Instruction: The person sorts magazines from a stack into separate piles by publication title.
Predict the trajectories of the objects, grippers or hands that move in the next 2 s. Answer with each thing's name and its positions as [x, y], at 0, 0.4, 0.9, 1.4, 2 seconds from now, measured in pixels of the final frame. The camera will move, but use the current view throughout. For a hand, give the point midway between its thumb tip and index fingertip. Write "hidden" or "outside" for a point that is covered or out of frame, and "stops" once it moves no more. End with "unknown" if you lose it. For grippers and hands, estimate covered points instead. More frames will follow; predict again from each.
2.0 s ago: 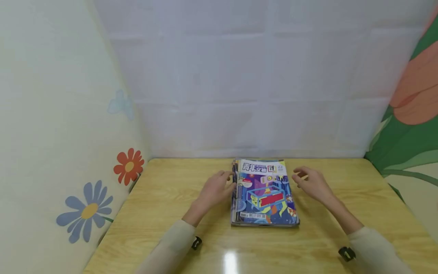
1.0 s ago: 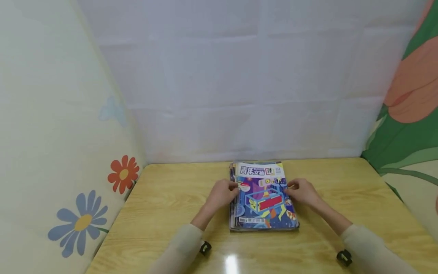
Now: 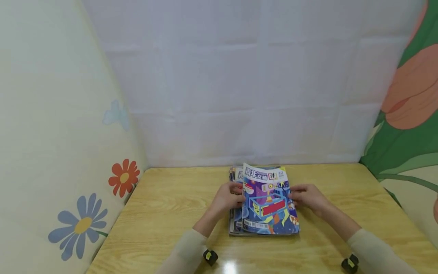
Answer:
purple illustrated magazine: [268, 199] [272, 196] [287, 189] [304, 177] [307, 174]
left hand: [230, 191] [233, 187] [246, 178] [273, 159] [275, 154]
right hand: [274, 191] [278, 189] [293, 181] [307, 178] [308, 177]

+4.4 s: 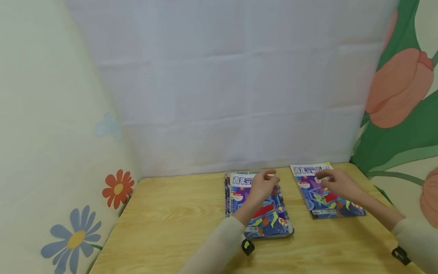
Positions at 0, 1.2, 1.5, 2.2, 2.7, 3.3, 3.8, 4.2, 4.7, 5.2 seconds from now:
purple illustrated magazine: [260, 205] [260, 205] [260, 205] [258, 203] [259, 202] [259, 199] [262, 193] [268, 185] [283, 183] [298, 182]
left hand: [262, 173] [219, 189] [215, 192] [216, 200] [221, 197] [223, 194] [226, 188] [229, 183] [241, 181] [258, 180]
right hand: [301, 178] [263, 192] [263, 192] [265, 201] [266, 201] [265, 200] [264, 198] [279, 188] [297, 183] [311, 184]

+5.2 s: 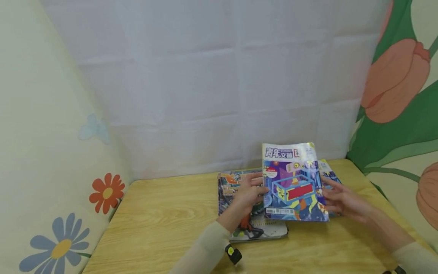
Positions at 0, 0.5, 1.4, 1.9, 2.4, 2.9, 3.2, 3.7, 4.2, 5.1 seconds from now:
purple illustrated magazine: [293, 182] [307, 181] [322, 183] [324, 188] stops
comic magazine with orange title: [248, 206] [248, 206] [248, 206] [248, 206] [248, 206] [248, 206] [248, 206] [248, 206] [248, 206] [226, 199]
left hand: [252, 180] [266, 181] [283, 188] [280, 186] [277, 179] [256, 188] [243, 196] [221, 204] [207, 208] [210, 205]
right hand: [307, 182] [319, 181] [331, 179] [331, 182] [319, 177] [290, 187] [274, 197] [264, 197] [265, 200] [263, 202]

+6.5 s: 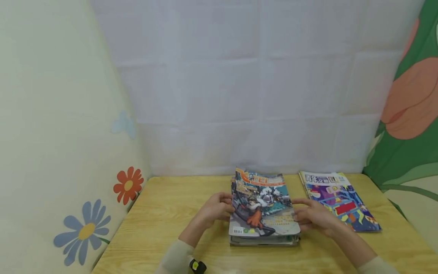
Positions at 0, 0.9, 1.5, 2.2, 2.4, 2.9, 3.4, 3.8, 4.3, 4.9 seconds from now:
comic magazine with orange title: [263, 202] [220, 196] [193, 199] [191, 204] stops
left hand: [220, 202] [180, 199] [153, 202] [151, 206] [151, 205] [156, 198] [184, 200] [203, 205] [220, 209] [222, 210]
right hand: [277, 207] [235, 200] [205, 205] [201, 210] [202, 211] [211, 204] [230, 199] [255, 203] [269, 204] [272, 209]

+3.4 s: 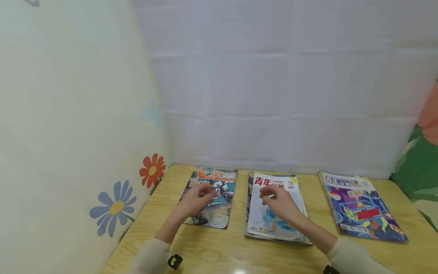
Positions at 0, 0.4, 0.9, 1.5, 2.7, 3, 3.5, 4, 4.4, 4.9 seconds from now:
white magazine with red title: [275, 205] [275, 205] [275, 205] [276, 205] [283, 206] [286, 198] [297, 191] [319, 191] [340, 195] [357, 198]
left hand: [201, 190] [219, 197] [235, 202] [237, 204] [248, 196] [249, 191] [256, 185] [276, 187] [296, 191] [315, 196]
right hand: [246, 194] [270, 199] [285, 202] [287, 208] [288, 208] [288, 204] [305, 196] [333, 199] [352, 204] [369, 207]

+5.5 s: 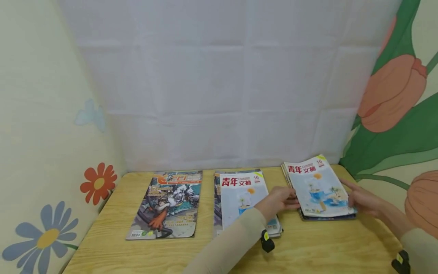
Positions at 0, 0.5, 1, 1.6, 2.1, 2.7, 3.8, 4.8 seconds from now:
white magazine with red title: [246, 202] [246, 202] [246, 202] [246, 202] [246, 202] [248, 204] [253, 204] [281, 190]
left hand: [280, 192] [274, 184] [261, 184] [229, 195] [213, 202] [212, 200] [214, 198] [242, 186]
right hand: [327, 191] [332, 188] [318, 185] [280, 190] [262, 197] [257, 202] [261, 206] [290, 193]

